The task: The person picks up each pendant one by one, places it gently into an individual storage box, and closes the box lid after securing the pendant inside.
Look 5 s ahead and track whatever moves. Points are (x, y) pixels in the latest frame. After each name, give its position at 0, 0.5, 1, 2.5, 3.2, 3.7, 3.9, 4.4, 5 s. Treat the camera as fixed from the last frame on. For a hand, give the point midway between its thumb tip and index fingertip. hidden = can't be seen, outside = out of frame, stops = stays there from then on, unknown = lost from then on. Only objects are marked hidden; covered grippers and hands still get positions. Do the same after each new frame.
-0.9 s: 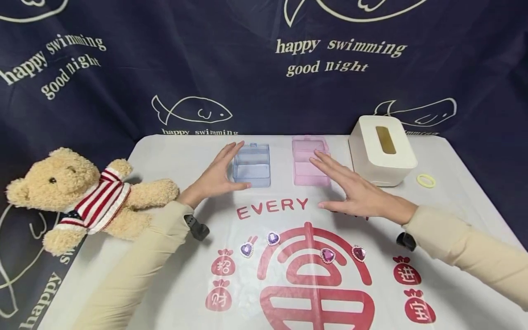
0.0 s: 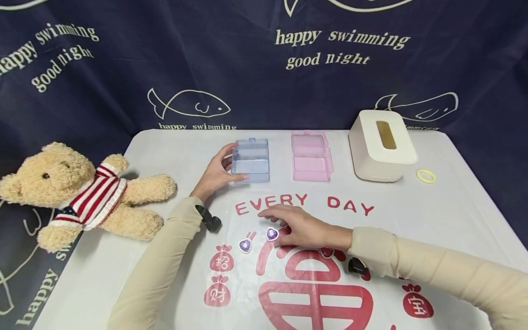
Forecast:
purple heart pendant: (271, 234) (271, 232) (271, 232) (254, 170) (239, 159) (242, 165) (241, 168) stops
right hand: (271, 229) (274, 236) (274, 236) (258, 172) (244, 162) (246, 168) (246, 170) stops

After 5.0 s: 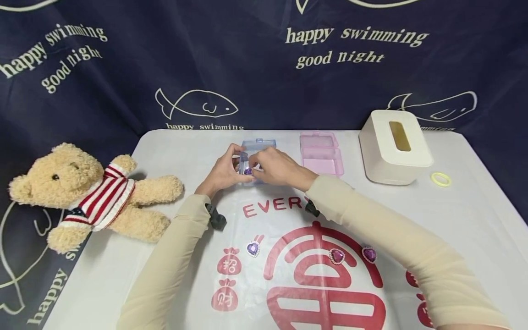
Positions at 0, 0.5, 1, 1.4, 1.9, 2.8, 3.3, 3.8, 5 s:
purple heart pendant: (253, 248) (253, 248) (253, 250) (252, 251) (253, 251) (249, 210) (263, 173) (263, 161) (260, 169)
right hand: (257, 173) (251, 227) (254, 255) (255, 256) (255, 256) (252, 214) (265, 176) (264, 164) (267, 169)

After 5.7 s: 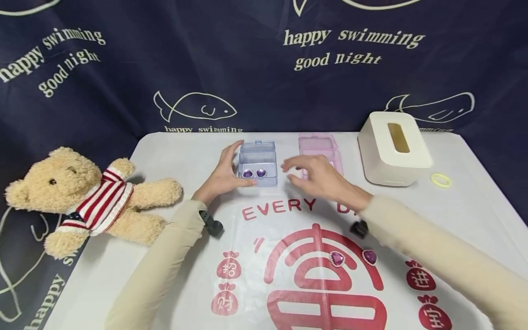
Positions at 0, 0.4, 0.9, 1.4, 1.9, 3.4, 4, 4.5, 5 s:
pink heart pendant: (337, 258) (337, 258) (337, 258) (337, 262) (336, 262) (345, 170) (329, 149) (311, 160) (309, 166)
left hand: (255, 160) (305, 164) (323, 165) (319, 161) stops
right hand: (291, 174) (341, 225) (338, 259) (339, 267) (339, 268) (346, 173) (330, 151) (315, 164) (314, 171)

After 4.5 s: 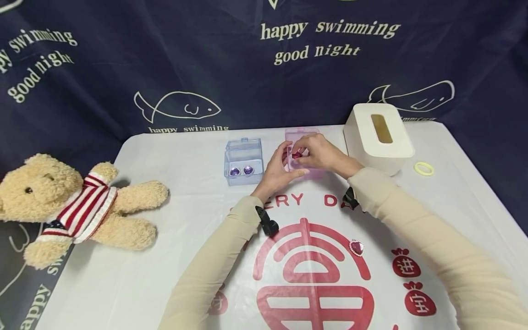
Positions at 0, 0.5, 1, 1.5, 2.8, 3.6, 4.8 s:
pink heart pendant: (356, 247) (356, 247) (356, 247) (356, 247) (354, 245) (352, 243) (320, 152)
right hand: (300, 158) (301, 165) (301, 164) (321, 165) (359, 251) (357, 250) (325, 154)

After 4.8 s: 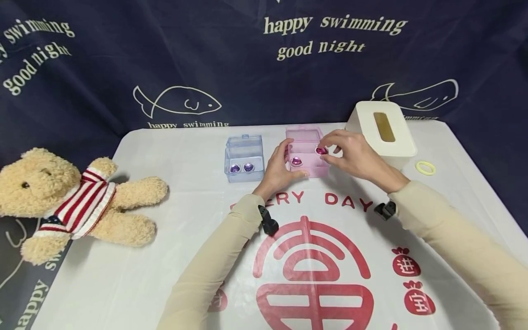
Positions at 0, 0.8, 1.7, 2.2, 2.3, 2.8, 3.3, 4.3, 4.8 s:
pink heart pendant: (322, 150) (310, 156) stops
right hand: (327, 152) (315, 159) (318, 150) (322, 125) (323, 125) (329, 113) (327, 116) (322, 157) (321, 157)

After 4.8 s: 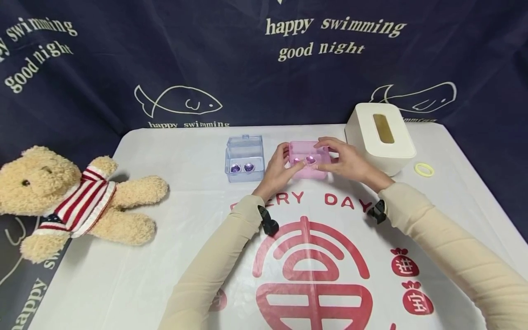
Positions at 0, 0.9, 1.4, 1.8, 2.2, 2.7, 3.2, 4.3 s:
left hand: (304, 153) (304, 149) (266, 146) (240, 155) (240, 158) stops
right hand: (321, 157) (322, 156) (299, 136) (266, 137) (263, 134) (266, 123) (258, 120) (258, 162)

